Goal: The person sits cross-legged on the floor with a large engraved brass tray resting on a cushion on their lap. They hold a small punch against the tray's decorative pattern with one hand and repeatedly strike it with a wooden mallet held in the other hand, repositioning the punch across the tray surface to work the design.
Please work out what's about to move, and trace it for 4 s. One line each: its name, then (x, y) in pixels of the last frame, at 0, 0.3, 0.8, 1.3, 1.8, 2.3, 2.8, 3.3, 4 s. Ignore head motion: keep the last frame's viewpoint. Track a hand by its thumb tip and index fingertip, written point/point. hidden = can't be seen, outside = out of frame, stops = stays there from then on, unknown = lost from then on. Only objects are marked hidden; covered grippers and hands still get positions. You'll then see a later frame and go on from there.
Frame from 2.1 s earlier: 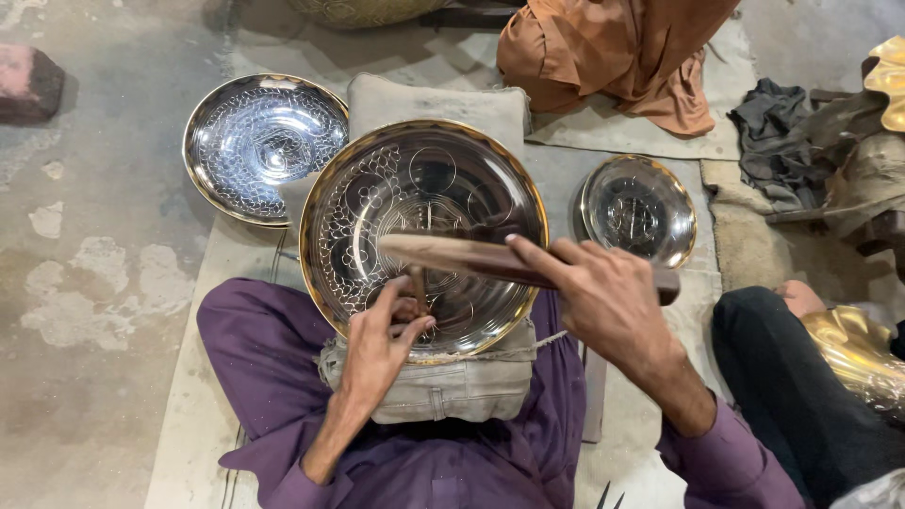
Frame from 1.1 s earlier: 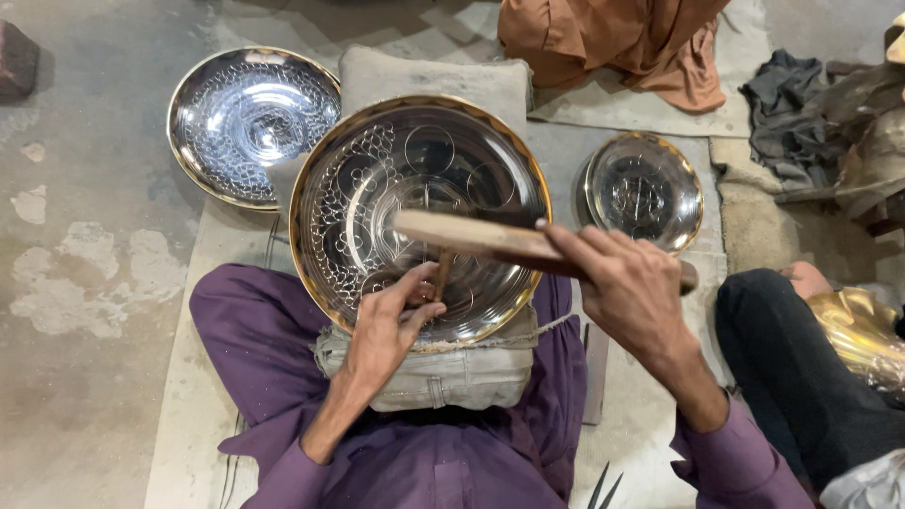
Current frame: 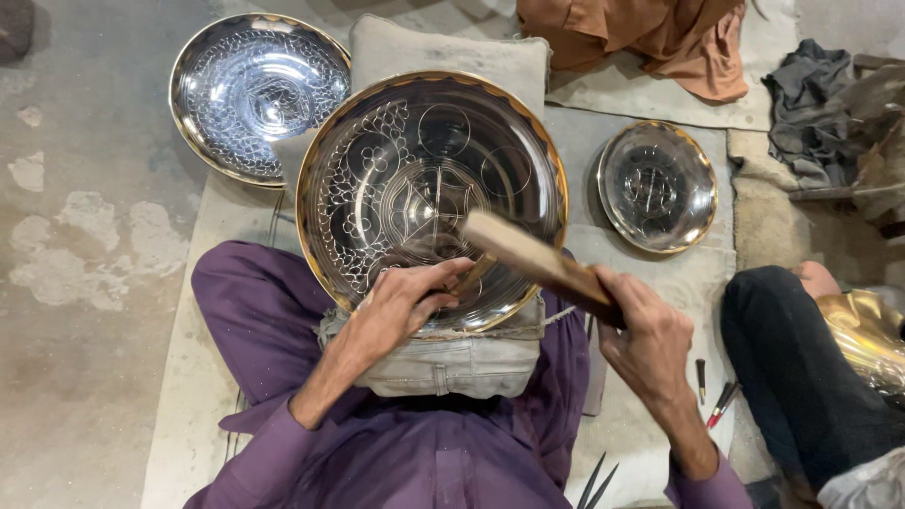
wooden mallet stick: (552, 269) (550, 281) (559, 311) (570, 282) (546, 230) (537, 230) (549, 233) (624, 265) (615, 258)
small engraving punch: (472, 276) (470, 280) (486, 302) (474, 283) (457, 272) (414, 275) (415, 272) (477, 293) (327, 243)
left hand: (456, 301)/(470, 258) (452, 303)/(471, 260) (455, 316)/(488, 287) (450, 307)/(474, 266) (444, 305)/(449, 258) (433, 302)/(407, 260) (436, 301)/(412, 266) (455, 319)/(477, 275) (355, 272)/(331, 235)
right hand: (598, 305)/(597, 263) (604, 320)/(605, 281) (589, 358)/(599, 328) (593, 324)/(602, 296) (593, 283)/(590, 230) (554, 239)/(517, 202) (568, 238)/(517, 189) (593, 323)/(597, 276) (569, 311)/(581, 297)

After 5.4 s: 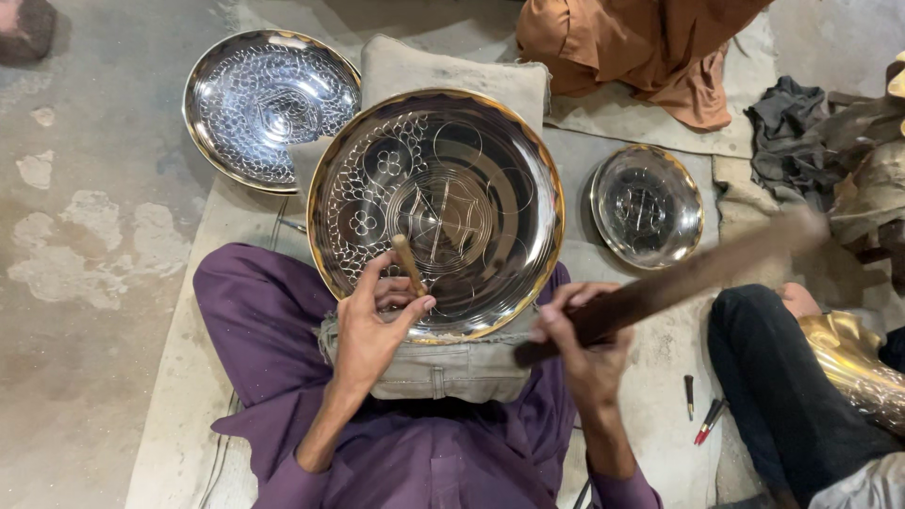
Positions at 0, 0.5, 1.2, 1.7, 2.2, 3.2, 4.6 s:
wooden mallet stick: (672, 286) (533, 196) (532, 239) (545, 247) (546, 242) (548, 278) (505, 233)
small engraving punch: (410, 266) (424, 267) (418, 278) (417, 275) (418, 280) (466, 283) (413, 277)
left hand: (431, 300)/(402, 253) (436, 298)/(418, 255) (433, 300)/(410, 263) (438, 300)/(413, 261) (434, 300)/(407, 262) (450, 310)/(466, 268) (434, 302)/(407, 265)
right hand: (545, 314)/(567, 301) (540, 291)/(560, 233) (549, 244)/(512, 204) (574, 258)/(529, 210) (561, 247)/(517, 203) (596, 329)/(593, 266) (551, 262)/(530, 203)

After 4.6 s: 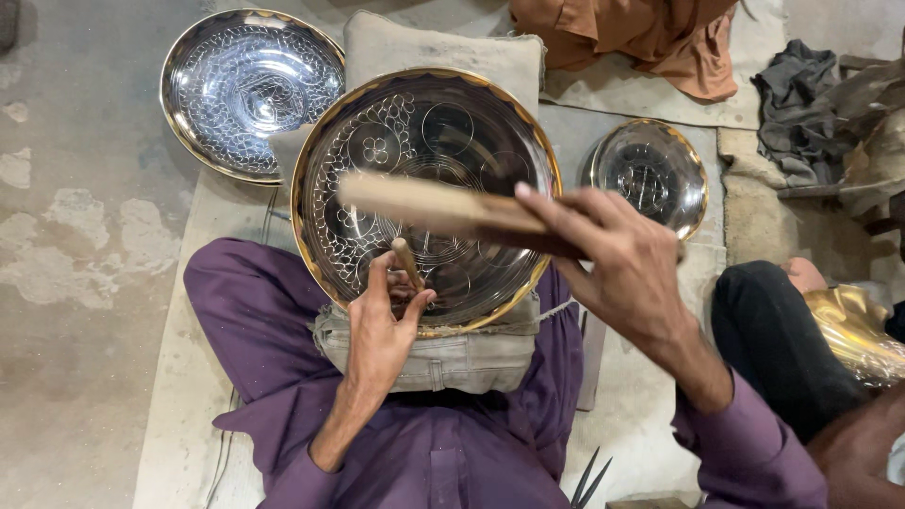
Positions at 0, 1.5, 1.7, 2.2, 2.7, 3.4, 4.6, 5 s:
wooden mallet stick: (502, 219) (609, 321) (603, 363) (576, 288) (566, 245) (549, 233) (555, 283) (568, 245)
small engraving punch: (410, 266) (482, 298) (484, 312) (438, 258) (438, 268) (419, 269) (430, 258) (431, 260)
left hand: (432, 290)/(404, 254) (452, 317)/(483, 281) (449, 319)/(488, 293) (437, 298)/(433, 247) (439, 298)/(432, 249) (436, 297)/(415, 258) (437, 292)/(425, 247) (439, 295)/(424, 250)
right hand: (551, 247)/(527, 187) (582, 358)/(603, 316) (577, 364)/(603, 334) (589, 342)/(603, 292) (601, 268)/(578, 219) (572, 243)/(531, 198) (591, 330)/(584, 275) (597, 270)/(574, 217)

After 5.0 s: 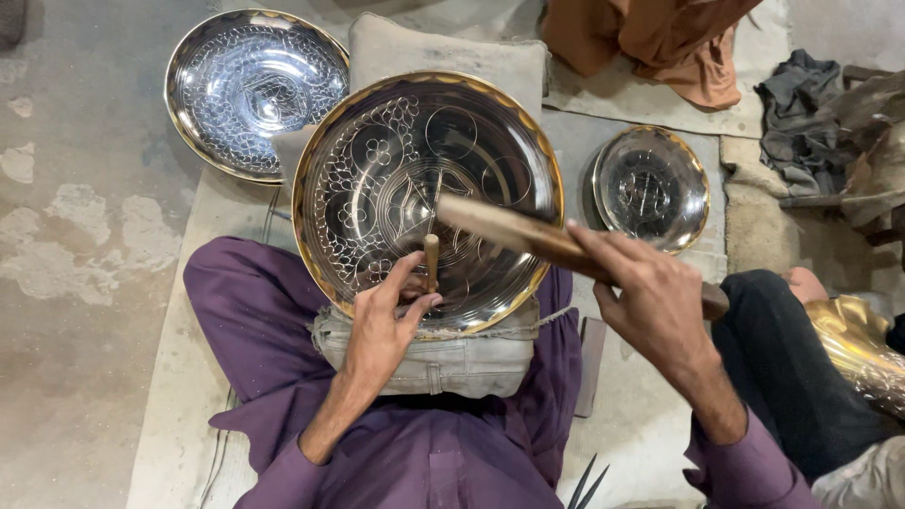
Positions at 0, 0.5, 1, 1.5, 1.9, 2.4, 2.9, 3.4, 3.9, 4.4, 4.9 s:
wooden mallet stick: (568, 250) (568, 235) (558, 231) (515, 211) (545, 228) (550, 231) (545, 237) (557, 320) (599, 296) (536, 222) (552, 224)
small engraving punch: (431, 263) (428, 271) (418, 279) (413, 275) (417, 279) (423, 277) (456, 275) (481, 306) (424, 264) (419, 274) (416, 283)
left hand: (439, 298)/(424, 253) (438, 302)/(422, 261) (437, 302)/(410, 271) (435, 299)/(406, 265) (434, 296)/(408, 264) (436, 299)/(415, 256) (446, 306)/(451, 260) (457, 326)/(487, 288) (437, 298)/(417, 250) (439, 301)/(416, 267) (441, 299)/(409, 275)
right hand: (597, 276)/(575, 223) (586, 239)/(540, 197) (569, 232)/(522, 202) (565, 233)/(520, 181) (558, 226)/(503, 188) (564, 230)/(517, 192) (593, 284)/(569, 231) (587, 355)/(600, 320) (601, 344)/(621, 297) (579, 243)/(562, 192) (554, 225)/(499, 200)

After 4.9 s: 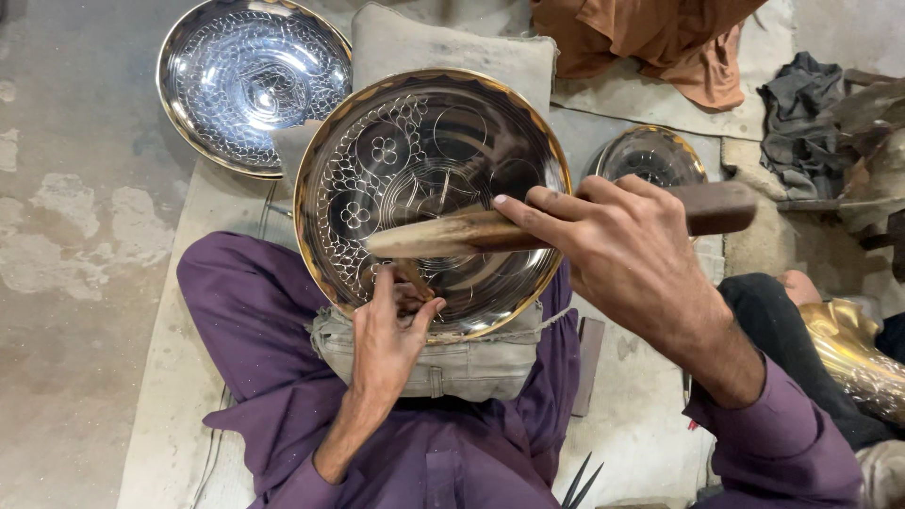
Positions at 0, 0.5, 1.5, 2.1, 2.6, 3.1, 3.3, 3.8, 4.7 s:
wooden mallet stick: (559, 225) (529, 221) (583, 242) (622, 303) (566, 347) (572, 358) (597, 394) (568, 367) (581, 367)
small engraving punch: (416, 281) (413, 281) (445, 268) (486, 297) (490, 302) (496, 316) (495, 327) (501, 314) (497, 304)
left hand: (441, 298)/(409, 273) (442, 299)/(405, 277) (453, 296)/(442, 251) (461, 317)/(491, 279) (464, 319)/(500, 281) (463, 321)/(502, 301) (459, 328)/(500, 314) (466, 323)/(510, 299) (467, 319)/(502, 292)
right hand: (561, 226)/(505, 199) (554, 223)/(501, 188) (594, 245)/(562, 208) (596, 352)/(612, 313) (578, 400)/(597, 345) (581, 395)/(605, 361) (580, 400)/(605, 366) (579, 412)/(599, 364) (574, 393)/(601, 360)

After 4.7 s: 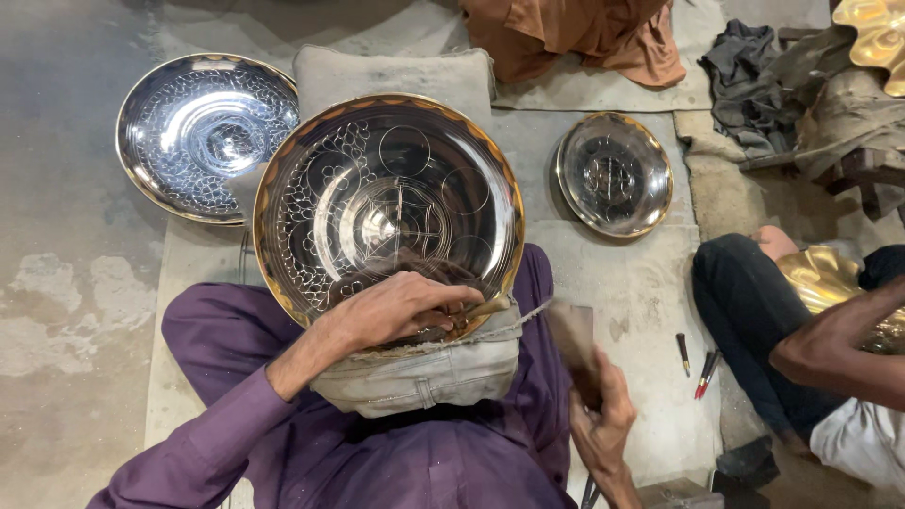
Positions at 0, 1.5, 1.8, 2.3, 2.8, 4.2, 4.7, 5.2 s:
wooden mallet stick: (578, 356) (555, 235) (544, 234) (564, 306) (617, 332) (562, 350) (563, 328) (577, 296)
small engraving punch: (482, 308) (424, 278) (446, 276) (482, 303) (482, 311) (491, 328) (482, 308) (435, 269)
left hand: (455, 328)/(485, 295) (442, 304)/(421, 260) (448, 310)/(443, 263) (457, 326)/(483, 284) (455, 330)/(484, 291) (453, 329)/(487, 313) (451, 326)/(481, 291) (440, 304)/(428, 254)
right hand: (577, 383)/(596, 345) (567, 245)/(533, 209) (582, 263)/(549, 206) (595, 355)/(596, 300) (597, 362)/(624, 319) (583, 388)/(594, 359) (587, 366)/(595, 327) (581, 342)/(597, 284)

